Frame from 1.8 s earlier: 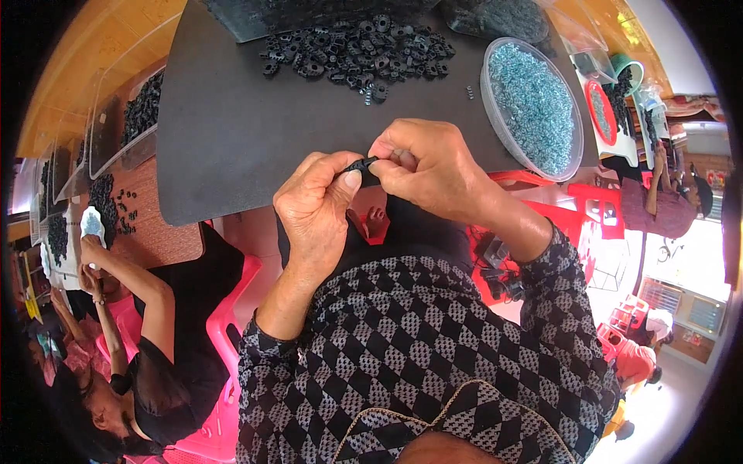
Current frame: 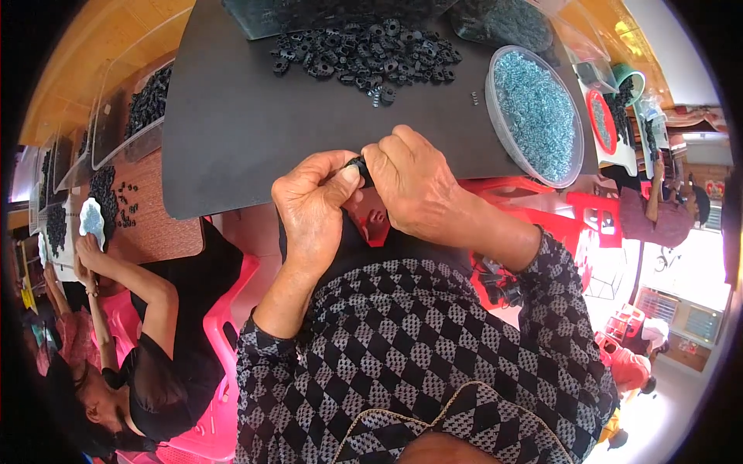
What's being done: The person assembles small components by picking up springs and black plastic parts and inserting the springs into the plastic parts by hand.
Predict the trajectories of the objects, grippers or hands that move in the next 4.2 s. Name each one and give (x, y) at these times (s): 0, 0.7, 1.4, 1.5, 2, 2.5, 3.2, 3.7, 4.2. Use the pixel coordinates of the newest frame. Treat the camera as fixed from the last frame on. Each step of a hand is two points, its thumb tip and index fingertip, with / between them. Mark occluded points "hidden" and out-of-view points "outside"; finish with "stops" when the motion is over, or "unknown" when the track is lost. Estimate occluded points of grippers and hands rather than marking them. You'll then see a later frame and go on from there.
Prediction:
black plastic cord lock: (361, 169) (371, 160) (368, 167) (369, 164) (537, 9) hidden hidden hidden hidden
black plastic cord lock housing: (387, 97) (387, 97) (387, 97) (387, 97) (387, 97) (387, 97) (387, 97) (387, 113) (388, 130)
small metal spring: (474, 97) (474, 97) (474, 97) (474, 97) (474, 97) hidden hidden hidden (370, 138)
left hand: (353, 169)/(356, 158) (363, 159)/(364, 149) (355, 165)/(362, 158) (355, 162)/(364, 155) (371, 140)/(369, 119) (453, 115)/(461, 101) (402, 161)/(404, 141) (364, 146)/(374, 127) (362, 136)/(366, 114)
right hand: (377, 188)/(380, 173) (370, 172)/(384, 149) (364, 183)/(385, 174) (365, 182)/(388, 173) (539, 8)/outside outside (402, 106)/(406, 93) (379, 101)/(391, 95) (399, 135)/(394, 127)

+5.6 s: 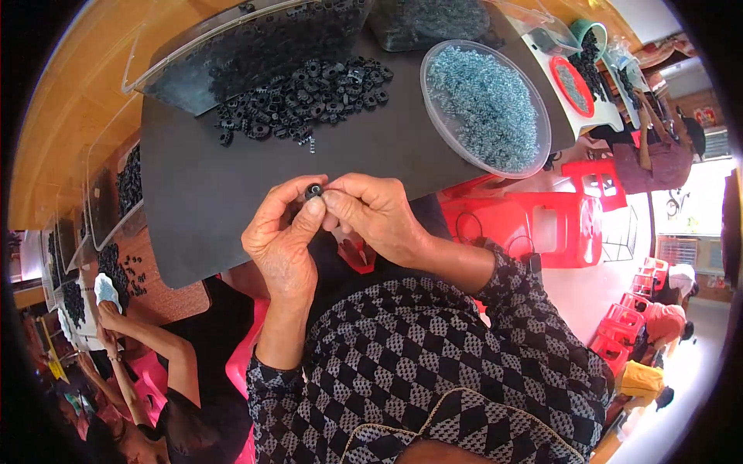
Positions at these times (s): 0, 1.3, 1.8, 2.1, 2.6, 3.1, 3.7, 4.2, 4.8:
black plastic cord lock housing: (313, 191) (321, 201) (320, 202) (318, 204) (314, 201) (312, 205) (311, 206) (317, 210) (318, 214)
black plastic plunger: hidden hidden (337, 150) (334, 160) (328, 182) (324, 190) (326, 193) (330, 197) (337, 202)
left hand: (323, 198)/(314, 177) (329, 209)/(323, 191) (329, 208)/(324, 190) (329, 209)/(324, 192) (323, 205)/(318, 188) (320, 207)/(320, 189) (323, 207)/(321, 192) (328, 212)/(323, 199) (333, 214)/(327, 202)
right hand: (329, 197)/(324, 207) (354, 131)/(348, 124) (354, 153)/(348, 144) (355, 156)/(346, 148) (340, 180)/(330, 169) (335, 192)/(325, 182) (339, 193)/(328, 184) (341, 197)/(333, 189) (353, 219)/(359, 208)

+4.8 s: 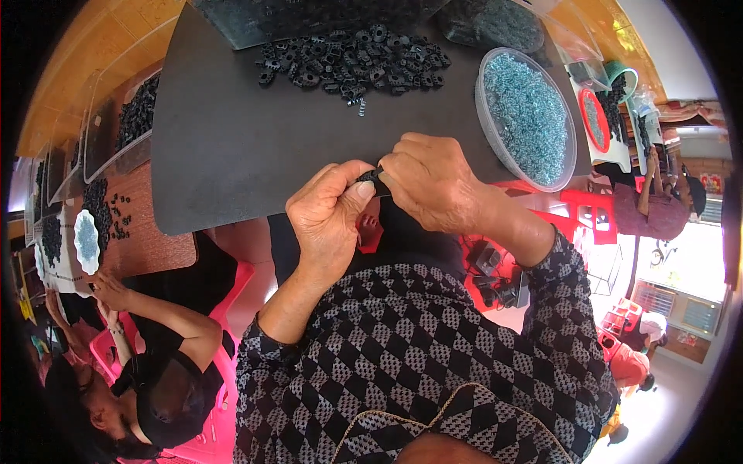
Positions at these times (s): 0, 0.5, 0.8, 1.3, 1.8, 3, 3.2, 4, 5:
black plastic cord lock housing: (368, 177) (368, 174) (370, 170) (366, 167) (374, 161) hidden hidden hidden hidden
left hand: (373, 183)/(369, 169) (373, 179)/(366, 167) (373, 173)/(371, 165) (366, 171)/(366, 162) (360, 162)/(362, 151) outside outside (394, 176)/(392, 176) (388, 157)/(384, 143)
right hand: (392, 193)/(403, 183) (388, 195)/(396, 181) (384, 191)/(393, 173) (381, 183)/(379, 159) (382, 172)/(395, 159) outside (568, 3)/(575, 1) (453, 92)/(452, 80) (422, 134)/(425, 125)

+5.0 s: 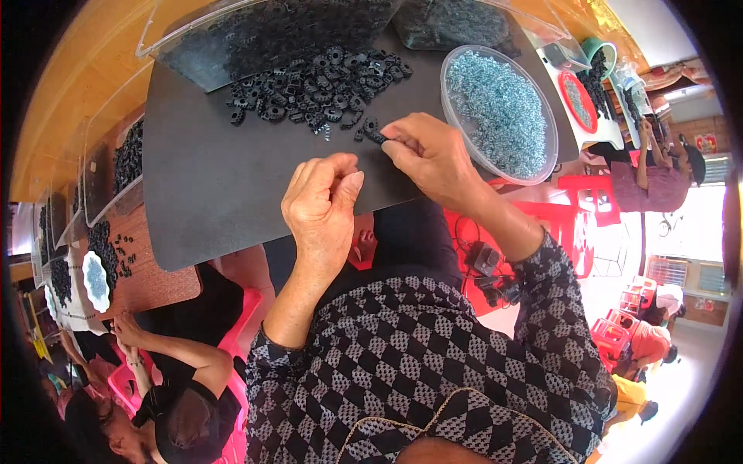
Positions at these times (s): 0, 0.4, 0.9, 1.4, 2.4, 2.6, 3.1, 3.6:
black plastic cord lock housing: (378, 138) (357, 174) (347, 196) (319, 184) (312, 153) (317, 162) (327, 166) (312, 169)
small metal spring: (327, 133) (327, 133) (327, 133) (327, 139) (326, 150) (326, 162) hidden hidden
left hand: (359, 176)/(353, 163) (357, 181)/(348, 159) (343, 198)/(339, 185) (316, 189)/(312, 175) (310, 158)/(307, 147) (314, 168)/(311, 152) (324, 172)/(322, 154) (313, 175)/(309, 158)
right hand: (391, 148)/(393, 138) (373, 179)/(368, 168) (363, 183)/(359, 183) (335, 144)/(348, 136) (341, 151)/(349, 147) (341, 165)/(348, 160) (358, 140)/(364, 142) (372, 138)/(371, 125)

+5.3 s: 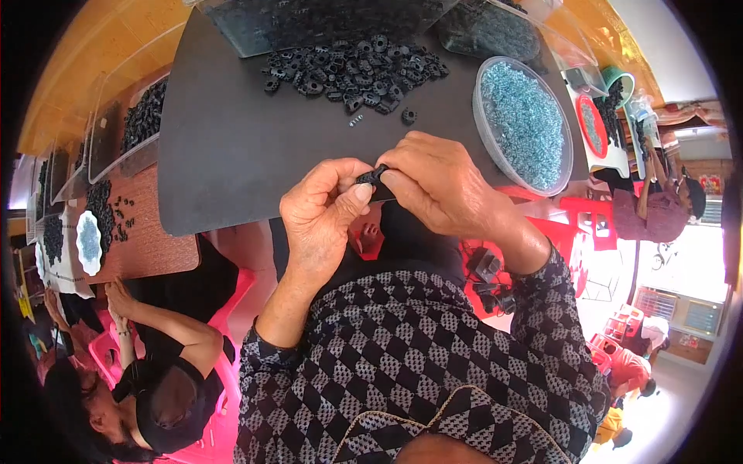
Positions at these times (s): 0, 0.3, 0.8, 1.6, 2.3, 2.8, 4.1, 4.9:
black plastic cord lock housing: (367, 179) (368, 183) (365, 186) (366, 178) (376, 171) (372, 175) outside hidden
black plastic cord lock housing: (409, 116) (409, 116) (409, 116) (409, 116) (409, 116) (409, 116) hidden (376, 154)
left hand: (369, 187)/(367, 170) (369, 192)/(366, 175) (367, 191)/(367, 180) (368, 182)/(368, 171) (376, 178)/(376, 173) (368, 178)/(367, 167) (405, 131)/(407, 119) (375, 152)/(374, 140)
right hand: (393, 178)/(389, 168) (394, 187)/(405, 184) (391, 189)/(391, 183) (385, 197)/(391, 184) (379, 192)/(379, 154) (373, 186)/(386, 177) (532, 4)/outside (402, 162)/(399, 148)

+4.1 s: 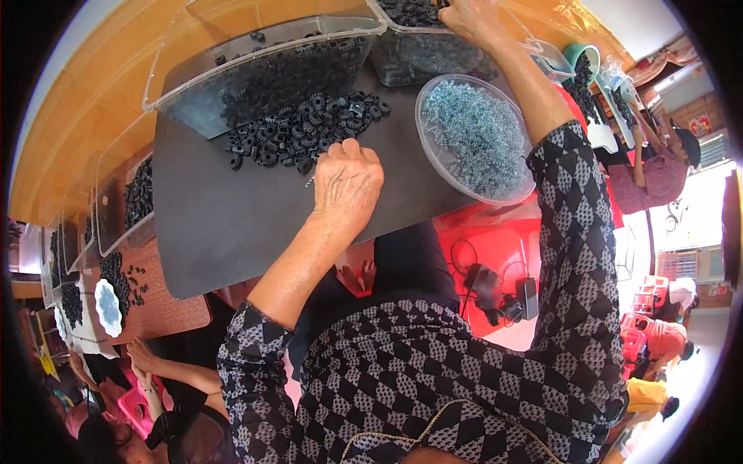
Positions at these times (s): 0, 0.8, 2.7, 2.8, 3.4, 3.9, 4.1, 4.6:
black plastic cord lock housing: hidden (329, 207) (327, 218) stops
black plastic plunger: hidden hidden hidden hidden hidden hidden (335, 190) (327, 210)
left hand: (358, 175)/(357, 164) (325, 206)/(324, 194) (323, 220)/(323, 208) (324, 220)/(325, 210) (321, 225)/(321, 214) stops
right hand: (450, 9)/(448, 1) (349, 209)/(342, 198) (367, 206)/(371, 204) (425, 170)/(425, 165) (335, 168)/(334, 160) (343, 187)/(340, 182) (346, 189)/(334, 179) (334, 210)/(329, 205)

